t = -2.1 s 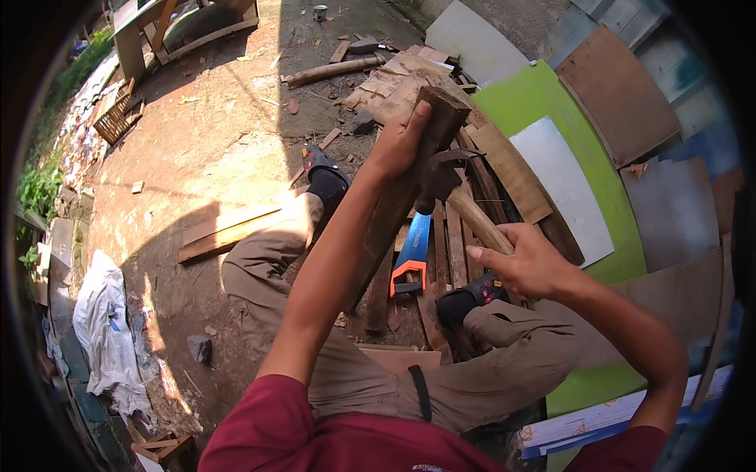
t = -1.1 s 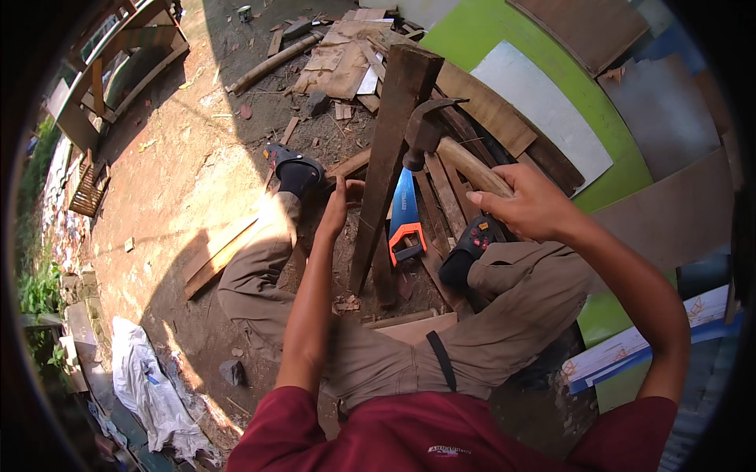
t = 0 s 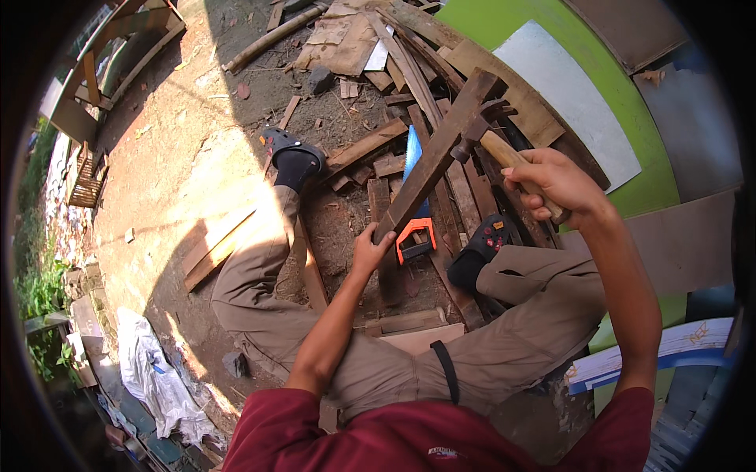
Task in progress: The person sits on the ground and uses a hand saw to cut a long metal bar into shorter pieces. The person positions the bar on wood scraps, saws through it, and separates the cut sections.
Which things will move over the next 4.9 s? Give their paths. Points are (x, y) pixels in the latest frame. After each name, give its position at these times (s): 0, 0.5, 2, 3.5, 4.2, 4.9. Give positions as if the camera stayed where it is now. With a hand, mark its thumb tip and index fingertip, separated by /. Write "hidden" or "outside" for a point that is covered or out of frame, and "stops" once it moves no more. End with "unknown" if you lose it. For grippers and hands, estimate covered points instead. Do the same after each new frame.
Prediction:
claw hammer with wooden handle: (496, 146) (397, 76) (346, 160) (369, 170) (352, 176) (347, 157)
long dark beam with a white-striped side: (435, 156) (372, 150) (379, 215) stops
hand saw with blue blade and orange handle: (415, 198) (415, 198) (415, 198) (415, 198) (429, 187) (421, 149)
left hand: (395, 233)/(383, 229) (385, 220)/(388, 228) (356, 219)/(358, 225) (371, 168)/(371, 168) (338, 171)/(352, 174) (322, 137)/(346, 147)
right hand: (505, 169)/(512, 178) (391, 75)/(392, 74) (361, 141)/(375, 159) (395, 121)/(410, 117) (455, 232)/(461, 227) (408, 218)/(405, 195)

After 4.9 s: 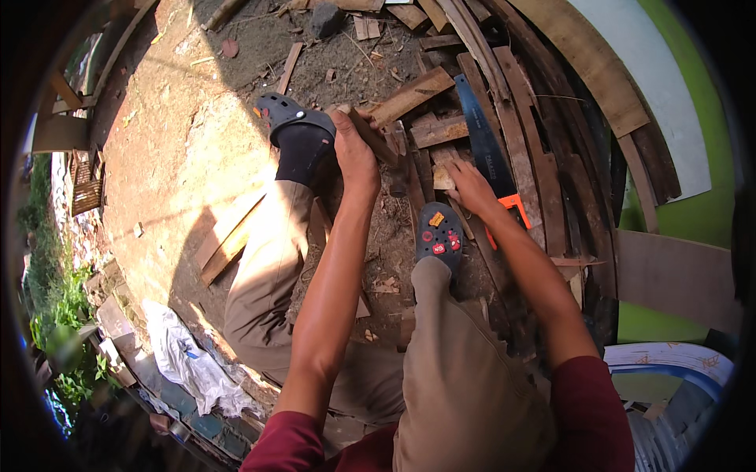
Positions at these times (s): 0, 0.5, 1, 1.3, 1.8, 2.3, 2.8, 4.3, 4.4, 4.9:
claw hammer with wooden handle: (371, 137) (372, 128) (395, 134) (391, 127) (398, 130) (405, 135) (449, 202) outside outside outside
small pale wood block: (443, 177) (419, 167) (402, 164) stops
left hand: (330, 114)/(368, 118) (308, 73)/(347, 86) (352, 62)/(378, 82) (349, 75)/(385, 87) (294, 97)/(338, 90) (348, 98)/(393, 86) (347, 168)/(379, 140) (196, 358)/(191, 317) (199, 341)/(201, 300) (375, 242)/(384, 237)
right hand: (451, 193)/(447, 165) (420, 185)/(423, 144) (415, 178)/(420, 131) (420, 122)/(430, 91) (362, 57)/(365, 78) (376, 59)/(378, 83) (476, 169)/(475, 200) unknown

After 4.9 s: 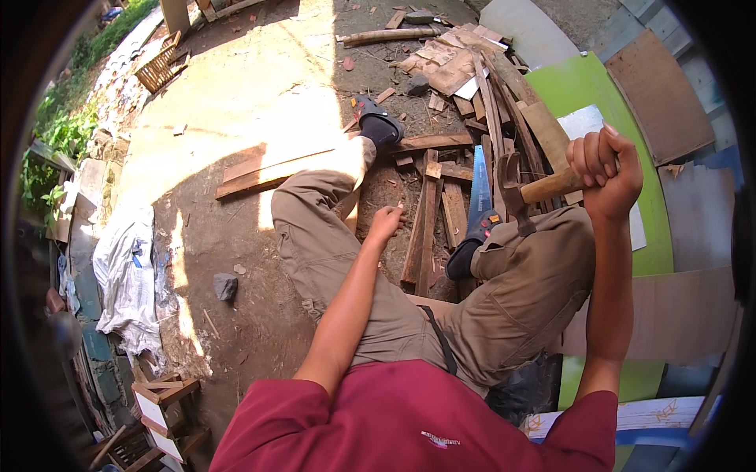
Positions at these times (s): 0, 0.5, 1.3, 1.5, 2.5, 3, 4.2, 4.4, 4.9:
claw hammer with wooden handle: (543, 189) (512, 227) (532, 257) (526, 251) (514, 254) (510, 260) (530, 284) stops
long dark beam with a white-striped side: (428, 219) (428, 219) (428, 219) (414, 227) (423, 126) (446, 171) (423, 149) (448, 184) (426, 193)
left hand: (397, 204)/(399, 211) (409, 217)/(402, 221) (431, 184)/(417, 182) (419, 223)/(403, 218) (367, 73)/(400, 99) (387, 102)/(379, 115) (351, 94)/(383, 95) (309, 132)/(362, 113) (310, 156)/(359, 151)
right hand: (606, 126)/(613, 172) (533, 189)/(539, 217) (545, 234)/(543, 255) (537, 234)/(536, 255) (520, 234)/(523, 248) (513, 230)/(512, 249) (461, 246)/(474, 226) (482, 232)/(497, 217) (481, 242)/(493, 218)

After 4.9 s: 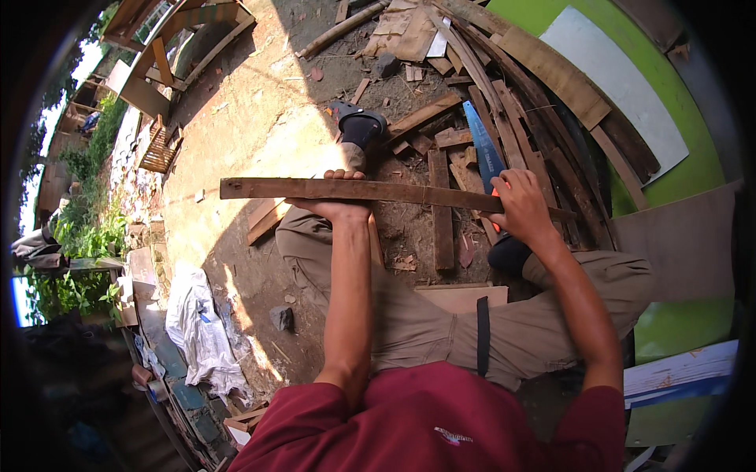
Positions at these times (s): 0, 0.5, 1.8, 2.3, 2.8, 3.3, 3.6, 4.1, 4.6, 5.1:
long dark beam with a white-striped side: (396, 192) (416, 181) (377, 133) (423, 101) (359, 85) (419, 85) (449, 97) (455, 150) (458, 154) (462, 158)
hand saw with blue blade and orange handle: (487, 159) (487, 159) (468, 171) (470, 178) (524, 178) (699, 223) (686, 204) (560, 182) (497, 193) (495, 194)
left hand: (283, 197)/(324, 173) (289, 182)/(321, 157) (287, 178)/(304, 168) (313, 138)/(339, 127) (258, 124)/(280, 109) (320, 120)/(340, 102) (355, 128)/(376, 114) (375, 169)/(392, 162) (420, 167)/(412, 170) (434, 186)/(428, 167)
right hand: (493, 214)/(496, 183) (507, 192)/(506, 166) (459, 217)/(481, 206) (471, 241)/(474, 225) (549, 214)/(540, 225) (694, 284)/(676, 293) (686, 282)/(663, 292) (576, 238)/(567, 251) (515, 232)/(513, 235) (499, 237)/(505, 239)

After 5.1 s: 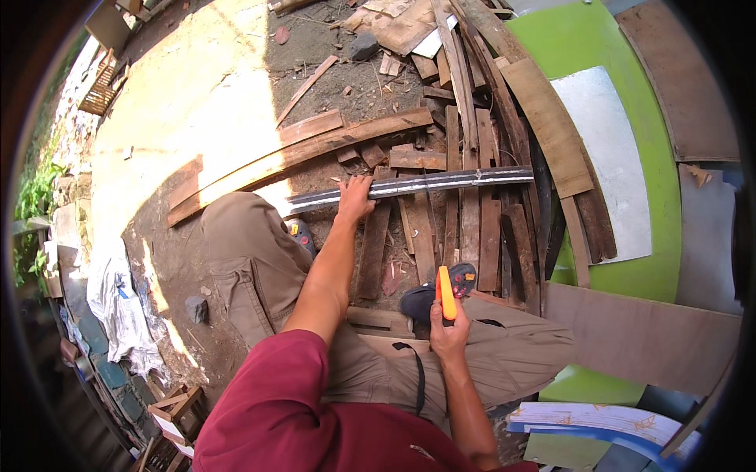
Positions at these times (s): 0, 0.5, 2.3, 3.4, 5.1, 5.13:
long dark beam with a white-striped side: (413, 184) (426, 184) (424, 191) (404, 131) (395, 134) (390, 135)
hand saw with blue blade and orange handle: (441, 254) (442, 247) (415, 220) (397, 169) (394, 137) (395, 157)
left hand: (374, 203)/(373, 180) (385, 180)/(371, 172) (371, 181)/(366, 189) (353, 113)/(343, 126) (365, 119)/(358, 135) (363, 119)/(357, 136)
right hand: (433, 303)/(438, 302) (434, 300)/(441, 296) (411, 272)/(414, 284) (391, 209)/(396, 221) (396, 184)/(396, 194) (397, 204)/(397, 212)

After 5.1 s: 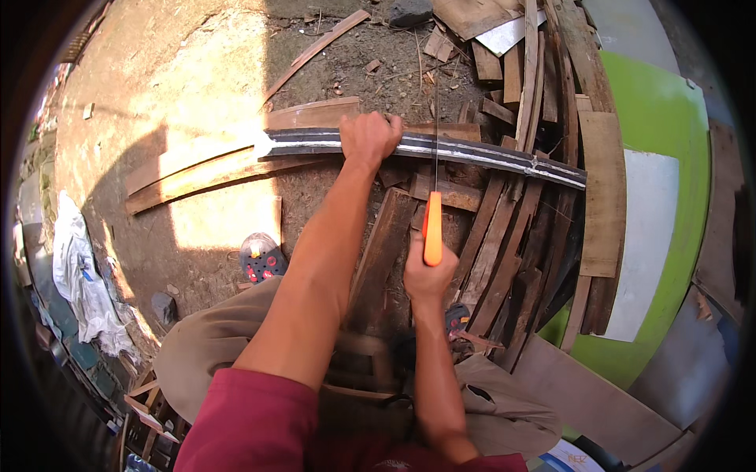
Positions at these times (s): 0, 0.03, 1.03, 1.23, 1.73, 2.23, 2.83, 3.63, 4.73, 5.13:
hand saw with blue blade and orange handle: (436, 171) (429, 200) (437, 251) (447, 116) (445, 122) (408, 229) (438, 211) (436, 244) (447, 117) (441, 154)
right hand: (423, 243)/(420, 253) (419, 271)/(416, 279) (424, 321)/(418, 318) (432, 195)/(428, 208) (430, 193)/(428, 210) (358, 301)/(366, 307) (430, 271)/(434, 269) (429, 302)/(433, 292) (436, 190)/(436, 196) (434, 229)/(431, 229)

